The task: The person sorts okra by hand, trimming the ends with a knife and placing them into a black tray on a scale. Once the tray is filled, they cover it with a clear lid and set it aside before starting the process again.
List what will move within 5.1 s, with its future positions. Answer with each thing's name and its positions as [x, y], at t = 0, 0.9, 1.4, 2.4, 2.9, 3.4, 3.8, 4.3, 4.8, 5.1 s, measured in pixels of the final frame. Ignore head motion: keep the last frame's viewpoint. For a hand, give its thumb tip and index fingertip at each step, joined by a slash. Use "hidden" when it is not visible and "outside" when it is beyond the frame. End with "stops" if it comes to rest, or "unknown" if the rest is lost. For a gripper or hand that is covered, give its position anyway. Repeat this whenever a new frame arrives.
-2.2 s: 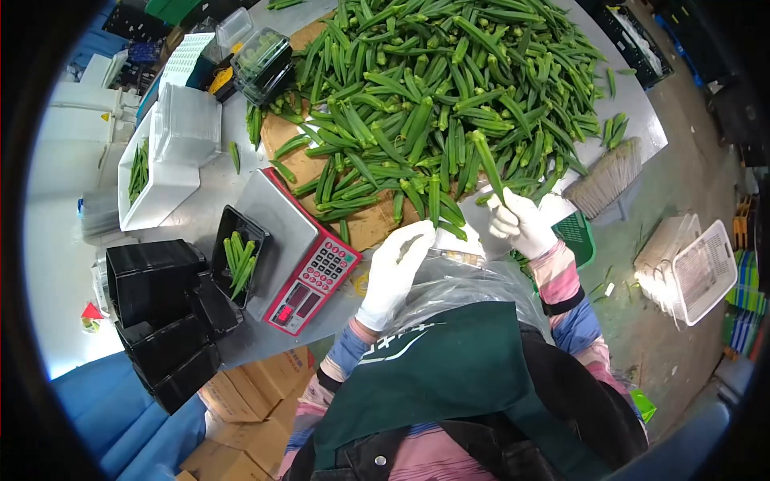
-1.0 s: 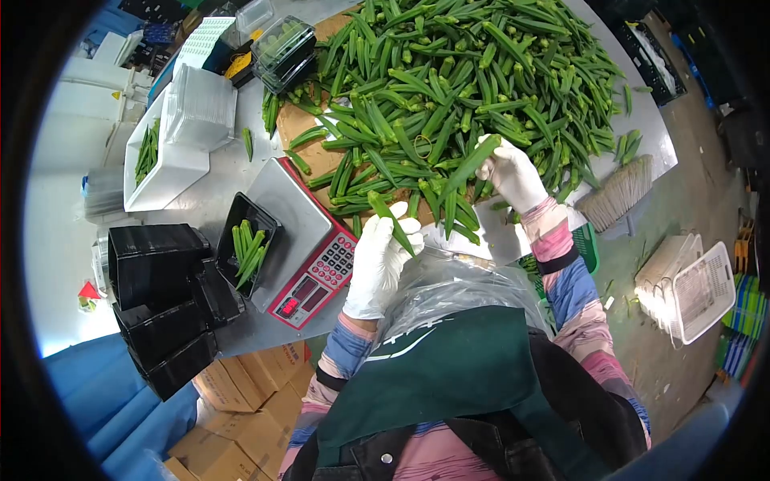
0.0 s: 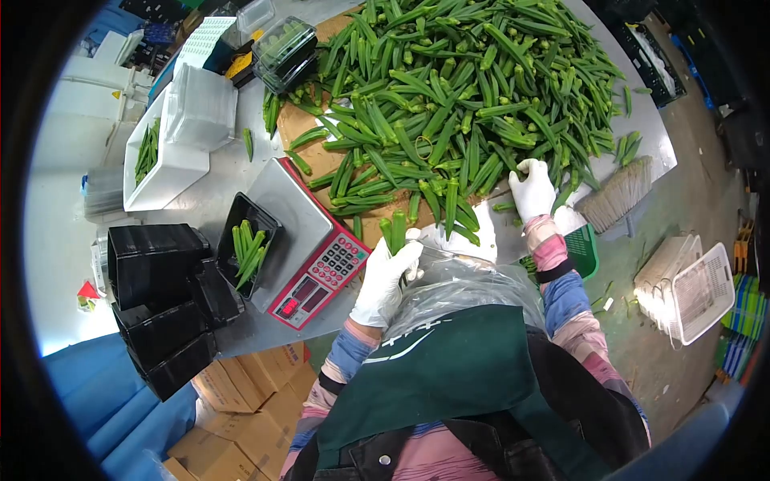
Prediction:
bunch of green okra pods: [395, 233] [402, 243] [401, 240] [370, 243] [397, 248] [409, 263] [433, 259] [444, 266] [448, 268] [448, 274]
curved knife with wooden handle: [463, 259] [463, 259] [463, 259] [439, 254] [457, 246] [437, 247] [460, 248] [535, 256] [478, 262] [500, 261]
green okra pod: hidden [437, 240] [415, 236] [384, 237] [411, 245] [426, 261] [451, 259] [463, 269] [465, 273] [464, 281]
left hand: [417, 246]/[415, 232] [416, 232]/[435, 225] [421, 247]/[419, 228] [395, 244]/[394, 234] [411, 253]/[416, 240] [424, 269]/[429, 253] [448, 269]/[452, 257] [458, 285]/[468, 267] [461, 280]/[470, 261] [458, 289]/[472, 275]
right hand: [512, 173]/[521, 167] [449, 224]/[437, 206] [485, 203]/[481, 200] [463, 257]/[470, 248] [443, 253]/[452, 232] [448, 266]/[453, 256] [464, 269]/[473, 257] [523, 259]/[525, 257] [486, 283]/[490, 269] [493, 275]/[499, 266]

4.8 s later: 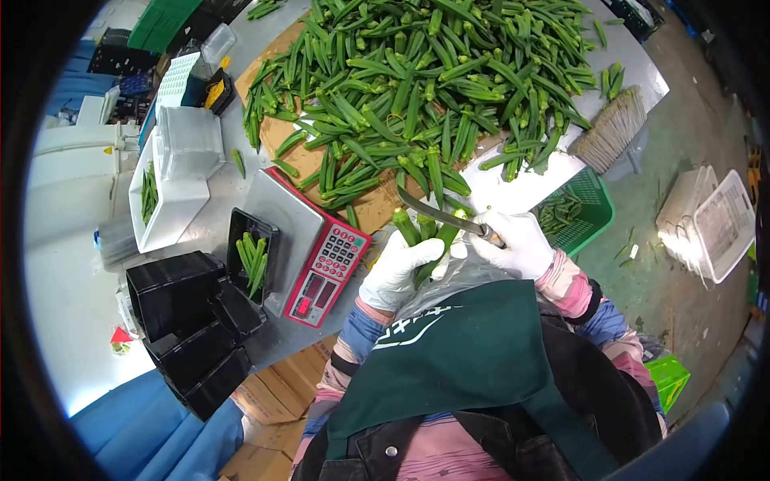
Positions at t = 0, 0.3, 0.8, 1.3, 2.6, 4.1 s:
bunch of green okra pods: [426, 233] [425, 239] [405, 218] [408, 212] [404, 223] [401, 218]
curved knife with wooden handle: [455, 221] [483, 217] [454, 228] [452, 225] [436, 220] [436, 220]
green okra pod: [445, 236] [444, 244] [418, 218] [421, 205] hidden hidden
left hand: [438, 243]/[450, 223] [435, 252]/[454, 237] [422, 227]/[420, 198] [426, 216]/[424, 192] [422, 217]/[425, 200] [420, 218]/[418, 201]
right hand: [474, 243]/[475, 228] [482, 234]/[489, 224] [448, 240]/[452, 229] [441, 208]/[436, 198] [518, 142]/[521, 139] [546, 118]/[533, 120]

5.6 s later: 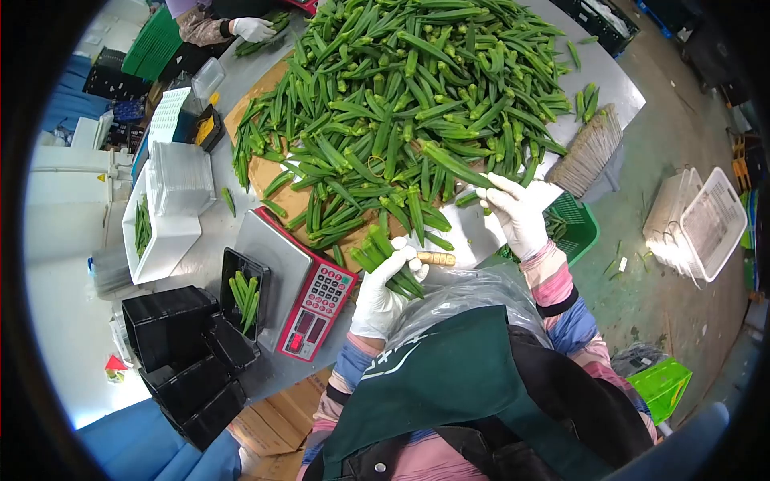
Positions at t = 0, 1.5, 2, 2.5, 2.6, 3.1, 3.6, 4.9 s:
bunch of green okra pods: [385, 260] [363, 269] [345, 266] [347, 259] [346, 258] [330, 259] [332, 258] [319, 264]
green okra pod: hidden hidden [423, 33] [403, 84] [362, 141] hidden hidden hidden
left hand: [400, 256]/[400, 243] [374, 262]/[374, 250] [353, 259]/[351, 247] [352, 251]/[355, 237] [350, 247]/[354, 232] [327, 252]/[334, 240] [328, 253]/[336, 241] [321, 257]/[322, 247]
right hand: [492, 192]/[485, 176] [464, 79]/[461, 72] [437, 54]/[435, 55] [429, 102]/[410, 112] [392, 158]/[385, 167] [359, 103]/[360, 93] [356, 74]/[348, 88] [361, 109]/[364, 97]

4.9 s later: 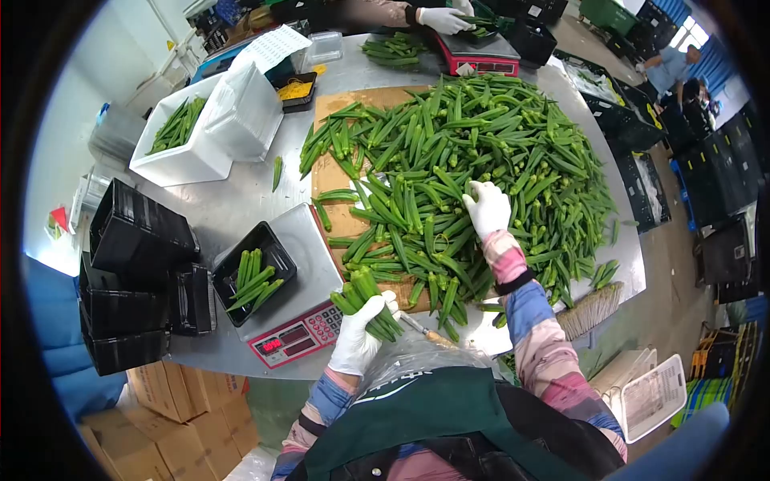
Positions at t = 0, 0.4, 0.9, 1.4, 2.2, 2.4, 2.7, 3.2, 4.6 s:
bunch of green okra pods: [366, 303] [369, 304] [374, 303] [374, 301] [355, 283] [256, 261] [267, 267] stops
green okra pod: hidden [468, 180] [463, 211] [448, 221] hidden hidden hidden hidden hidden
left hand: [378, 301]/[379, 291] [377, 299]/[380, 289] [386, 300]/[389, 289] [385, 300]/[388, 288] [359, 286]/[362, 274] [279, 269]/[263, 253] [267, 288]/[249, 254] [190, 315]/[179, 303] [299, 288]/[283, 262]
right hand: [464, 195]/[472, 187] [480, 201]/[472, 201] [480, 235]/[471, 233] [472, 243]/[467, 236] [391, 321]/[386, 305] [418, 294]/[410, 283] [434, 262]/[426, 256] [446, 224]/[440, 219] [487, 232]/[469, 241]

